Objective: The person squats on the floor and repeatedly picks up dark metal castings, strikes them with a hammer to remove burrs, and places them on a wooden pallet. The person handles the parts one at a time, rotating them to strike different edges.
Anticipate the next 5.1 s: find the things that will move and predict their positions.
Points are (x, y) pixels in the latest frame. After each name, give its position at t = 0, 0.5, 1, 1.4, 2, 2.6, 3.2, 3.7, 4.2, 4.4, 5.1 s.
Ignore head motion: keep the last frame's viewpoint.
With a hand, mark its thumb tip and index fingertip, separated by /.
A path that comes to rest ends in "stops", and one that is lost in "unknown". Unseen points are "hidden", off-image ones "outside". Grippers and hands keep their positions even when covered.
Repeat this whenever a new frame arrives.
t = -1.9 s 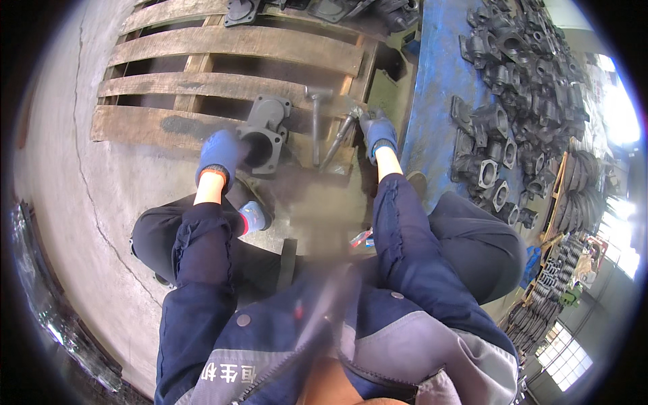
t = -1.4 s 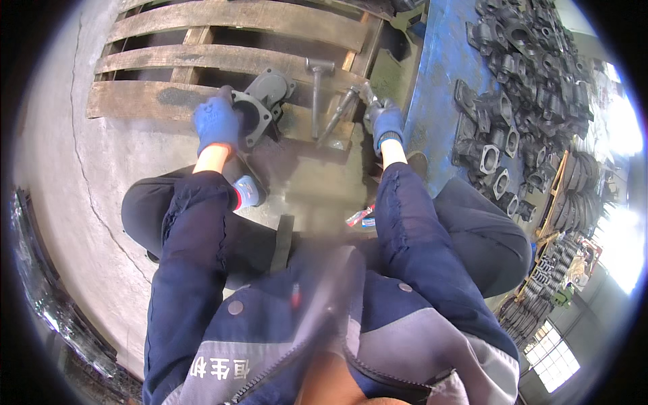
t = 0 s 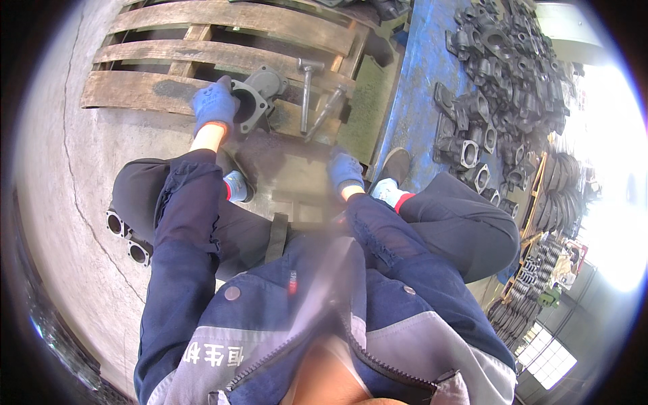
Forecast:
dark metal flanged casting: (254, 98) (255, 99) (257, 100) (257, 101) (257, 100) (257, 100) (258, 100) (255, 99) (256, 99) (254, 99) (254, 117)
small white paint marker: hidden (309, 109) (294, 87) (282, 84) (283, 82) (282, 81) (284, 88) (336, 70) (349, 88) stops
left hand: (233, 100)/(226, 88) (233, 103)/(228, 93) (235, 109)/(234, 91) (235, 109)/(234, 92) (236, 110)/(234, 92) (236, 108)/(234, 91) (235, 109)/(233, 92) (234, 103)/(230, 93) (231, 103)/(229, 93) (233, 104)/(227, 95) (231, 131)/(233, 117)
right hand: (332, 160)/(334, 158) (316, 114)/(308, 108) (295, 89)/(290, 83) (292, 92)/(287, 85) (294, 90)/(290, 86) (294, 87)/(292, 84) (293, 94)/(279, 82) (336, 73)/(333, 67) (351, 96)/(354, 89) (347, 96)/(352, 91) (273, 121)/(280, 131)

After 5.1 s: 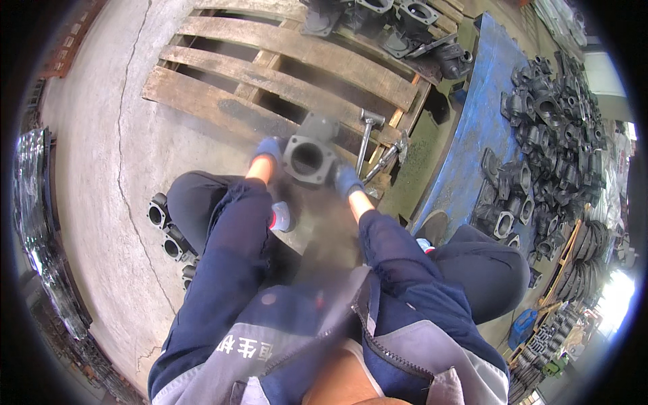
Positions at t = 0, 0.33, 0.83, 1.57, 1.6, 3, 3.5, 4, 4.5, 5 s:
dark metal flanged casting: (310, 152) (356, 132) (419, 105) (437, 148) (436, 150) (431, 146) (439, 140) (438, 131) (423, 111) (409, 114)
left hand: (286, 159)/(290, 146) (311, 137)/(317, 121) (389, 81)/(385, 74) (391, 124)/(388, 145) (390, 128)/(386, 147) (374, 150)/(384, 122) (383, 104)/(404, 126) (362, 86)/(400, 127) (372, 140)/(360, 87) (341, 103)/(383, 92)
right hand: (328, 161)/(332, 171) (388, 141)/(377, 133) (472, 106)/(476, 102) (471, 159)/(461, 149) (471, 160)/(461, 150) (462, 151)/(456, 143) (490, 149)/(468, 139) (499, 137)/(469, 153) (472, 172)/(459, 134) (433, 166)/(459, 125)

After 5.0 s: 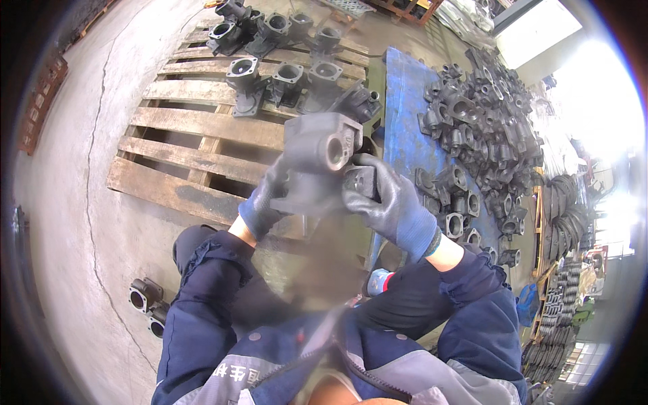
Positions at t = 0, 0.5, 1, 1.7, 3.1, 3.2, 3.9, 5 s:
dark metal flanged casting: (320, 164) (307, 175) (313, 166) (313, 171) (266, 204) (263, 204) (265, 203) (271, 197)
steel hammer: (303, 222) (303, 222) (303, 222) (303, 222) (303, 222) (303, 222) (307, 180) (285, 194)
left hand: (268, 170)/(302, 153) (312, 206)/(320, 178) (327, 195)/(333, 167) (310, 189)/(334, 168) (261, 202)/(247, 186) (271, 223)/(261, 202) (246, 229)/(252, 220) (260, 205)/(258, 194)
right hand: (346, 196)/(359, 158) (324, 221)/(327, 183) (328, 216)/(327, 187) (324, 205)/(331, 181) (308, 208)/(309, 214) (314, 202)/(316, 206) (305, 184)/(299, 191) (294, 207)/(287, 216)

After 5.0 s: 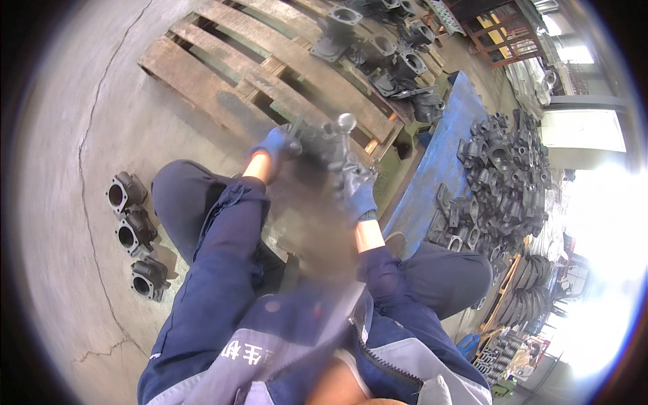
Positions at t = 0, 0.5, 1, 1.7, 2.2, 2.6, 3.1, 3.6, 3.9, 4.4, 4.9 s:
dark metal flanged casting: (315, 145) (313, 143) (312, 143) (315, 143) (315, 128) (302, 138) (300, 139) (315, 139) (318, 138) (304, 138) (304, 138)
steel hammer: (344, 147) (337, 148) (336, 147) (342, 155) (381, 166) (379, 159) (436, 165) (429, 161) (440, 164) (450, 168) (423, 130)
steel chisel with hex head: (368, 184) (368, 184) (368, 184) (368, 184) (368, 184) (368, 184) (368, 184) (368, 184) (368, 184) (362, 171) (217, 130)
left hand: (301, 147)/(302, 135) (295, 145)/(297, 140) (300, 144)/(301, 139) (298, 145)/(303, 137) (316, 147)/(322, 138) (304, 151)/(304, 141) (316, 159)/(301, 147) (314, 118)/(298, 115) (335, 130)/(320, 122) (341, 183)/(341, 177) (246, 113)/(242, 108)
right hand: (341, 164)/(330, 169) (341, 165)/(331, 170) (336, 170)/(328, 174) (350, 167)/(338, 175) (380, 169)/(367, 180) (383, 166)/(360, 176) (438, 171)/(412, 172) (427, 170)/(403, 174) (440, 174)/(413, 174) (452, 178)/(424, 175) (430, 149)/(392, 152)

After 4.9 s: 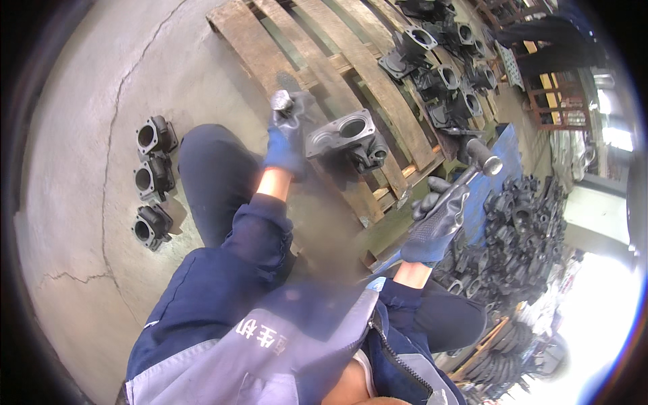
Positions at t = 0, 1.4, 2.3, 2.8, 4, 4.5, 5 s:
steel hammer: (469, 173) (487, 95) (378, 145) (480, 82) (371, 145) (506, 95) (372, 138)
steel chisel with hex head: (283, 107) (335, 124) (309, 127) (329, 130) (318, 131) (328, 135) (307, 123)
left hand: (306, 100)/(303, 94) (336, 132)/(342, 122) (326, 135)/(327, 125) (335, 135)/(338, 127) (334, 139)/(336, 130) (337, 138)/(342, 126) (329, 130)/(328, 115)
right hand: (471, 193)/(433, 184) (412, 196)/(387, 158) (375, 171)/(360, 180) (393, 213)/(391, 151) (366, 180)/(360, 180) (407, 197)/(392, 166) (369, 174)/(357, 174)

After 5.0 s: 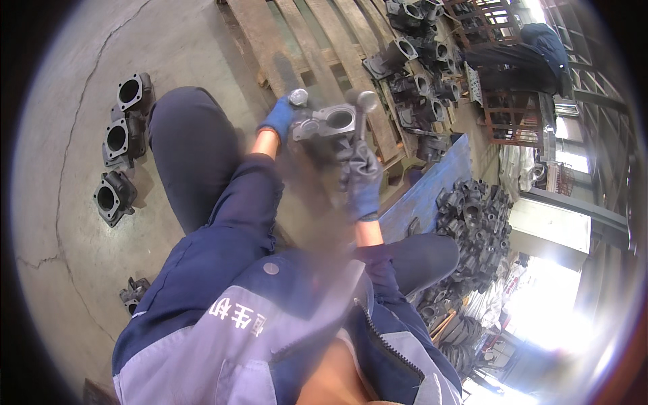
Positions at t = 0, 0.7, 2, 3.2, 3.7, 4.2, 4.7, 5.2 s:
dark metal flanged casting: (332, 130) (332, 130) (332, 130) (332, 130) (339, 132) (354, 138) (343, 137) (346, 128)
steel hammer: (362, 122) (443, 98) (333, 119) (347, 169) (358, 164) stops
steel chisel with hex head: (297, 103) (307, 115) (312, 119) hidden hidden (306, 214) (306, 214) hidden
left hand: (313, 113)/(314, 100) (317, 126)/(319, 115) (317, 129)/(319, 116) (284, 145)/(272, 142) (294, 137)/(291, 129) (334, 142)/(326, 128) (276, 135)/(304, 111) (281, 133)/(306, 107)
right hand: (358, 151)/(346, 151) (398, 145)/(386, 141) (331, 149)/(321, 154) (322, 176)/(323, 180) (342, 149)/(338, 151) (348, 149)/(337, 146) (351, 144)/(347, 139) (342, 128)/(339, 136)

